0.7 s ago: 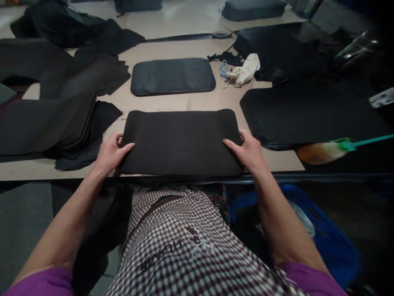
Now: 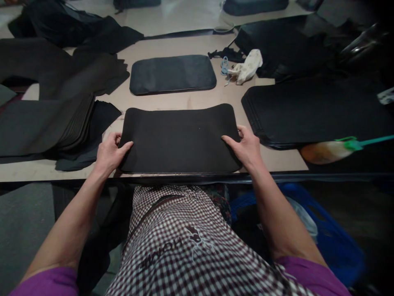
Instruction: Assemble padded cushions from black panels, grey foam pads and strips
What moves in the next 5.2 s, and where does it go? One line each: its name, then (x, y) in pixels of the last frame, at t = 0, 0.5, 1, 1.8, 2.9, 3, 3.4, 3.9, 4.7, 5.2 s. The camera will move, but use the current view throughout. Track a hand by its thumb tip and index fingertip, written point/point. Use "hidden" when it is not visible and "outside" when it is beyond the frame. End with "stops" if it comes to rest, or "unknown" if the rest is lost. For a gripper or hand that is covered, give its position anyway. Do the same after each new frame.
glue bottle with green nozzle: (326, 151) (326, 151) (326, 151) (329, 152) (280, 137) (266, 134) (157, 140) (132, 146) (145, 106) (206, 101)
left hand: (130, 143)/(123, 137) (131, 144)/(122, 138) (127, 140)/(119, 133) (154, 150)/(145, 133) (200, 178)/(201, 157) (199, 177)/(200, 155) (188, 155)/(184, 138) unknown
right hand: (224, 137)/(231, 127) (225, 138)/(235, 127) (317, 171)/(351, 174) (295, 155)/(348, 151) (274, 149)/(286, 131) (261, 144)/(270, 126) (157, 143)/(160, 128) (132, 156)/(131, 135) (137, 110)/(148, 97) (199, 100)/(210, 91)

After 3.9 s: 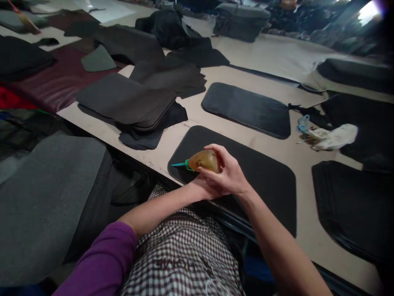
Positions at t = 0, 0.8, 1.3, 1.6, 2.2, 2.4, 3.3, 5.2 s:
glue bottle with green nozzle: (204, 161) (224, 129) (288, 154) (341, 182) outside outside (246, 203) hidden
right hand: (199, 169)/(205, 150) (217, 129)/(230, 122) (283, 151)/(297, 146) (337, 176)/(355, 176) (390, 241)/outside outside (244, 202)/(250, 194) unknown

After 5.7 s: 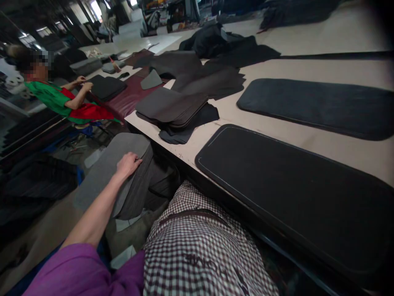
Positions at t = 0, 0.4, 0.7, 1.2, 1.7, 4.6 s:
grey foam pad: (111, 169) (114, 161) (96, 119) (198, 138) (219, 131) (281, 181)
left hand: (141, 160)/(139, 161) (117, 150)/(120, 151) (112, 117)/(114, 116) (166, 147)/(170, 142) (178, 170)/(186, 175) unknown

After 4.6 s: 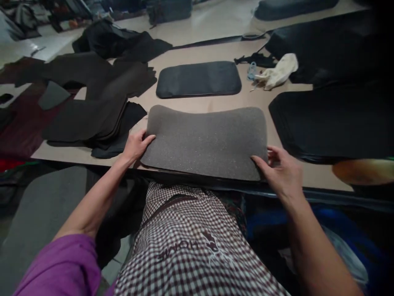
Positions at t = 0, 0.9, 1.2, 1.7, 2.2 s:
right hand: (255, 157)/(264, 147) (251, 160)/(241, 150) (250, 161)/(238, 153) (243, 162)/(241, 155) (241, 161)/(240, 155)

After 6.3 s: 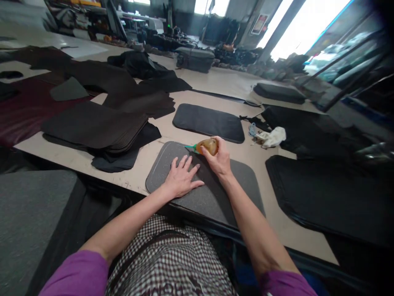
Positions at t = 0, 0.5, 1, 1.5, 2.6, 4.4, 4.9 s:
glue bottle with green nozzle: (207, 147) (264, 167) (287, 184) (182, 188) (361, 277) hidden hidden
left hand: (203, 183)/(199, 165) (202, 182)/(199, 166) (187, 165)/(189, 158) (163, 180)/(162, 171) (175, 175)/(169, 166) (142, 140)/(144, 143) (146, 140)/(143, 145)
right hand: (203, 148)/(211, 139) (265, 167)/(275, 162) (290, 183)/(297, 179) (178, 194)/(187, 182) (376, 279)/(380, 271) unknown

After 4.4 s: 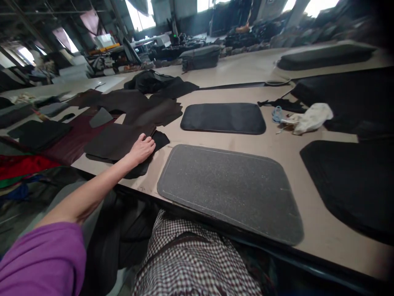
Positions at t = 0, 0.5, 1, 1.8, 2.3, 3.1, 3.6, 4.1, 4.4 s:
black strip: hidden hidden (174, 141) (274, 271) (253, 200) (248, 189) (248, 191) (244, 187) (244, 188)
left hand: (151, 149)/(154, 151) (155, 148)/(153, 153) (160, 149)/(157, 147) (259, 216)/(247, 214) (245, 158)/(237, 161) (244, 156)/(243, 156) (249, 168)/(243, 163) (224, 160)/(228, 154) (159, 147)/(160, 149)

